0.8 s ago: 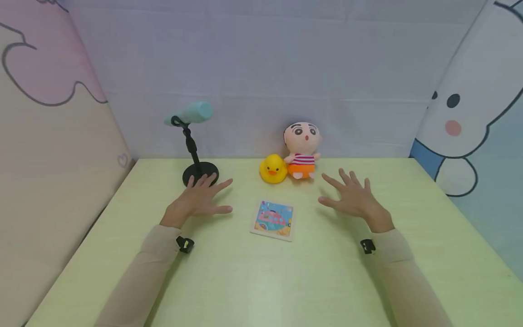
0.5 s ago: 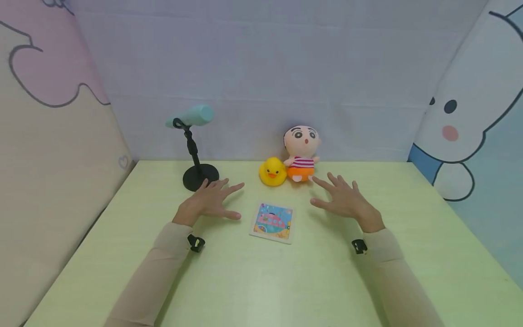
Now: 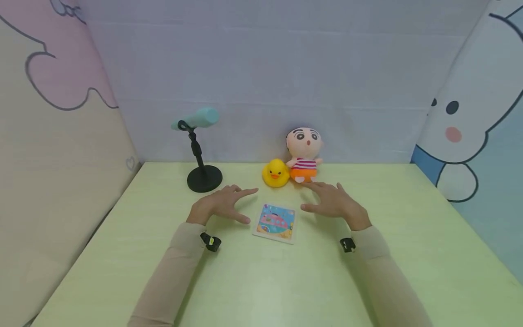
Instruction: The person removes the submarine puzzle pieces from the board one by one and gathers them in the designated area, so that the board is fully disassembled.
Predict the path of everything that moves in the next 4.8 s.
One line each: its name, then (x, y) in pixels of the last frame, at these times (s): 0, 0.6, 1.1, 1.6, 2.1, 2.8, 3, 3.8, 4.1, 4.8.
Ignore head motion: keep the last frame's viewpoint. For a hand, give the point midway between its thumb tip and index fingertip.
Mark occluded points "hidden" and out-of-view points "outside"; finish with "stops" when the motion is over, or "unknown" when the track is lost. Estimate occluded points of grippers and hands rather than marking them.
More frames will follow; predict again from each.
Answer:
blue and purple corner puzzle piece: (267, 210) (267, 210) (267, 210) (267, 210) (267, 210) (272, 210) (272, 210) (273, 209) (275, 209) (292, 206)
left hand: (252, 206) (255, 207) (260, 210) (263, 213) (266, 214) stops
right hand: (301, 196) (288, 204) (286, 206) (273, 213) (271, 213) (269, 213) (268, 213) (272, 208) (273, 207) (291, 203)

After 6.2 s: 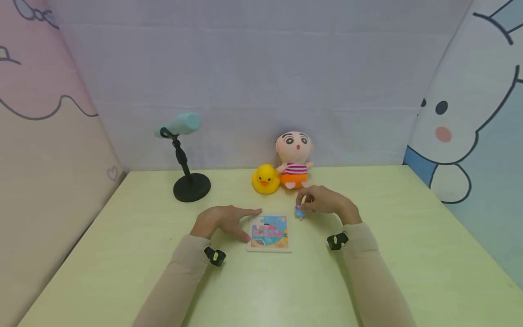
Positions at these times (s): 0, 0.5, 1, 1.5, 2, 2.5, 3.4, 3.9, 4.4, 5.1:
right hand: (298, 209) (299, 210) (299, 209) (299, 208) (299, 208) (299, 208) (291, 209) (279, 216) (269, 223) (263, 227)

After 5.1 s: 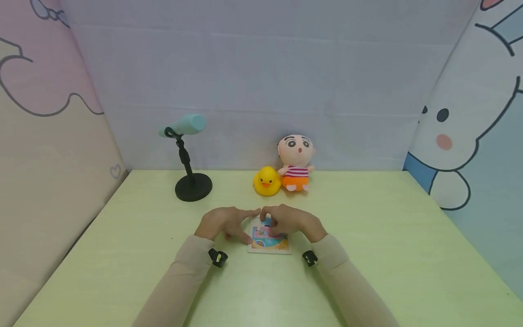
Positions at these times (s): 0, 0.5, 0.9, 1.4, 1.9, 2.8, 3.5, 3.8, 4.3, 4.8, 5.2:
blue edge puzzle piece: (269, 222) (269, 222) (269, 222) (269, 221) (269, 221) (269, 222) (270, 221) (271, 221) (279, 219) (289, 215) (296, 216)
right hand: (264, 228) (262, 228) (263, 229) (262, 229) (263, 227) (265, 223) (267, 222) (269, 220) (277, 219) (288, 216) (295, 215)

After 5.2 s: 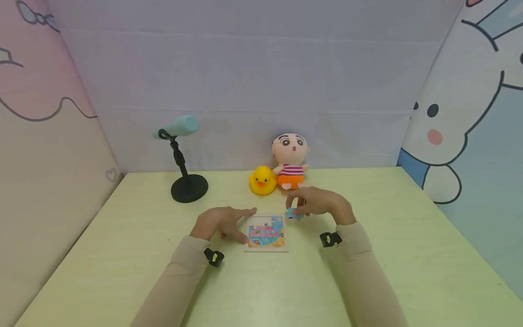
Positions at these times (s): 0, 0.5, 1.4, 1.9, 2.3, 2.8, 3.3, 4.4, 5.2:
blue edge puzzle piece: (292, 213) (300, 215) (313, 213) stops
right hand: (290, 212) (299, 214) (312, 212) (314, 212) (315, 211) (315, 211) (315, 211) (306, 208) (288, 213)

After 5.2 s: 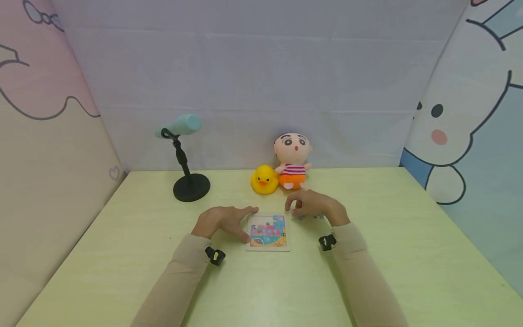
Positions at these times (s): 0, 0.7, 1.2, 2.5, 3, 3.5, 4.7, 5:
blue corner puzzle piece: (279, 220) (279, 220) (278, 221) (279, 220) (284, 216) (296, 209) (321, 202) (326, 203)
right hand: (290, 213) (277, 222) (276, 222) (278, 217) (282, 212) (295, 206) (320, 198) (324, 198)

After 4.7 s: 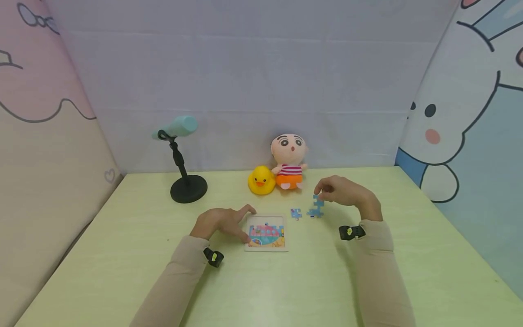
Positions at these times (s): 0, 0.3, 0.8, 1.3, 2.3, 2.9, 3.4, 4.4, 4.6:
blue corner puzzle piece: (318, 202) (322, 202) (326, 205) (328, 209) (333, 213) stops
right hand: (316, 197) (320, 197) (324, 200) (326, 203) (331, 208) (326, 204) (321, 199) (300, 201) (296, 202)

